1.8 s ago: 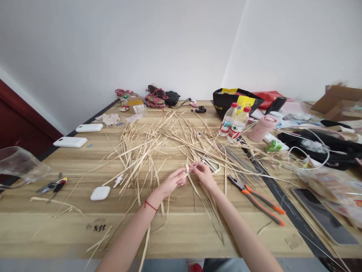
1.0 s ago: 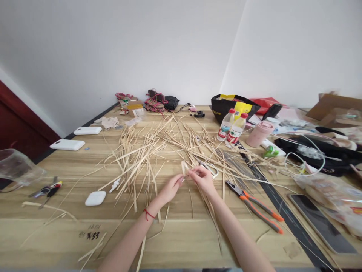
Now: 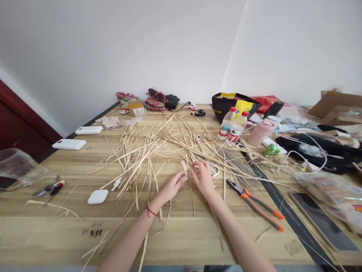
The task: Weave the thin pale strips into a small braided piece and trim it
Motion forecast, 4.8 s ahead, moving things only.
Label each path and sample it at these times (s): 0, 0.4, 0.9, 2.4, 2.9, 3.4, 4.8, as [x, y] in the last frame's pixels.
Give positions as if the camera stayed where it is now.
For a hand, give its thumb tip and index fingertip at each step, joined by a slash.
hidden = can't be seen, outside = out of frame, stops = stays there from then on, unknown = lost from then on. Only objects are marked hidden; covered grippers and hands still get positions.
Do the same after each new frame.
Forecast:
small braided piece of thin pale strips: [186, 173] [185, 175] [182, 175] [184, 173] [185, 173] [185, 172] [178, 174]
left hand: [185, 179]/[188, 174] [186, 180]/[190, 175] [182, 175]/[186, 172] [182, 178]/[187, 171] [182, 178]/[187, 172] [181, 177]/[187, 172] [179, 171]/[182, 171]
right hand: [191, 171]/[192, 166] [183, 152]/[183, 147] [200, 133]/[200, 129] [196, 166]/[201, 159] [202, 164]/[207, 157] [204, 163]/[208, 156] [185, 179]/[177, 169]

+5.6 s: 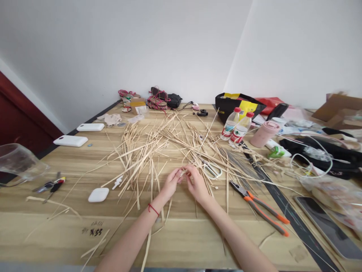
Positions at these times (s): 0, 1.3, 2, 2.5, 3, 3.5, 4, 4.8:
small braided piece of thin pale strips: [183, 172] [172, 165] [177, 169] [180, 170] [187, 175] [186, 174] [184, 173] [186, 177]
left hand: [182, 171]/[186, 169] [171, 165]/[173, 161] [177, 168]/[181, 166] [179, 168]/[182, 169] [188, 176]/[189, 175] [186, 174]/[188, 172] [184, 174]/[187, 174] [186, 175]/[188, 179]
right hand: [188, 177]/[181, 167] [182, 184]/[181, 180] [179, 191]/[182, 193] [190, 170]/[188, 168] [190, 170]/[189, 169] [190, 172]/[186, 169] [199, 165]/[196, 162] [193, 172]/[190, 171]

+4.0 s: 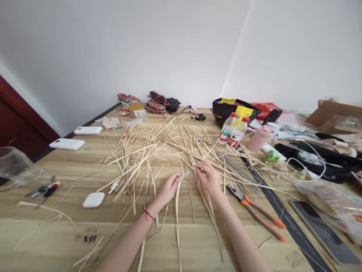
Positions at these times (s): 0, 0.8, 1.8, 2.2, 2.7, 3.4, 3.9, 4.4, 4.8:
right hand: [196, 169]/[193, 167] [191, 176]/[187, 176] [187, 178]/[186, 173] [186, 176]/[186, 171] [187, 174]/[189, 171] [186, 176]/[187, 174] [186, 176]/[187, 174] [185, 177]/[185, 177] [184, 179]/[183, 176]

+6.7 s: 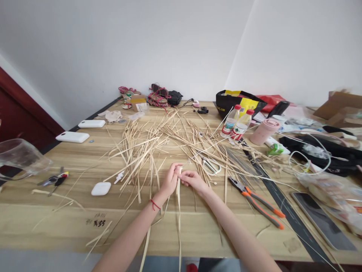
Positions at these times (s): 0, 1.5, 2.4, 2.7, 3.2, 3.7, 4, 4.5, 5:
right hand: [180, 177]/[182, 182] [182, 172]/[186, 178] [183, 172]/[184, 177] [183, 172]/[182, 177] [186, 169]/[185, 174] [185, 169]/[184, 175] [184, 170]/[185, 174] [184, 169]/[187, 174] [187, 168]/[183, 171]

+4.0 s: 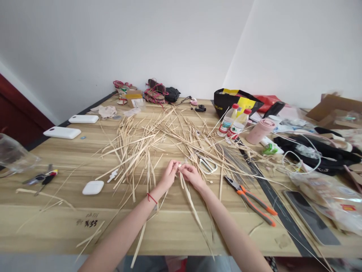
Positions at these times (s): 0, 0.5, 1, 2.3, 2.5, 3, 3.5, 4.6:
right hand: [180, 168]/[181, 172] [180, 167]/[182, 172] [183, 167]/[179, 170] [186, 166]/[185, 163] [187, 170]/[187, 169] [186, 167]/[188, 164] [184, 167]/[182, 165] [199, 158]/[195, 161]

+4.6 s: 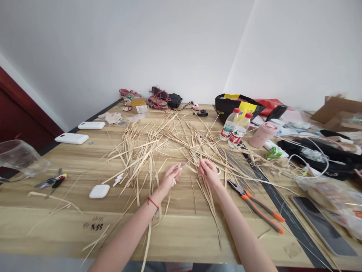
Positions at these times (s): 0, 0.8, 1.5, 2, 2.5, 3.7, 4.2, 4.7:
small braided piece of thin pale strips: [180, 165] [183, 169] [182, 168] [185, 170] [184, 167] [182, 167] [183, 167] [185, 172]
left hand: [181, 168]/[184, 163] [185, 171]/[187, 166] [183, 171]/[186, 166] [184, 173]/[188, 169] [184, 172]/[188, 170] [181, 170]/[187, 168] [182, 171]/[187, 172] [185, 175]/[191, 174]
right hand: [202, 161]/[198, 164] [187, 173]/[185, 173] [196, 166]/[185, 169] [188, 172]/[187, 170] [189, 171]/[194, 170] [189, 171]/[189, 163] [196, 168]/[192, 159] [191, 172]/[188, 168]

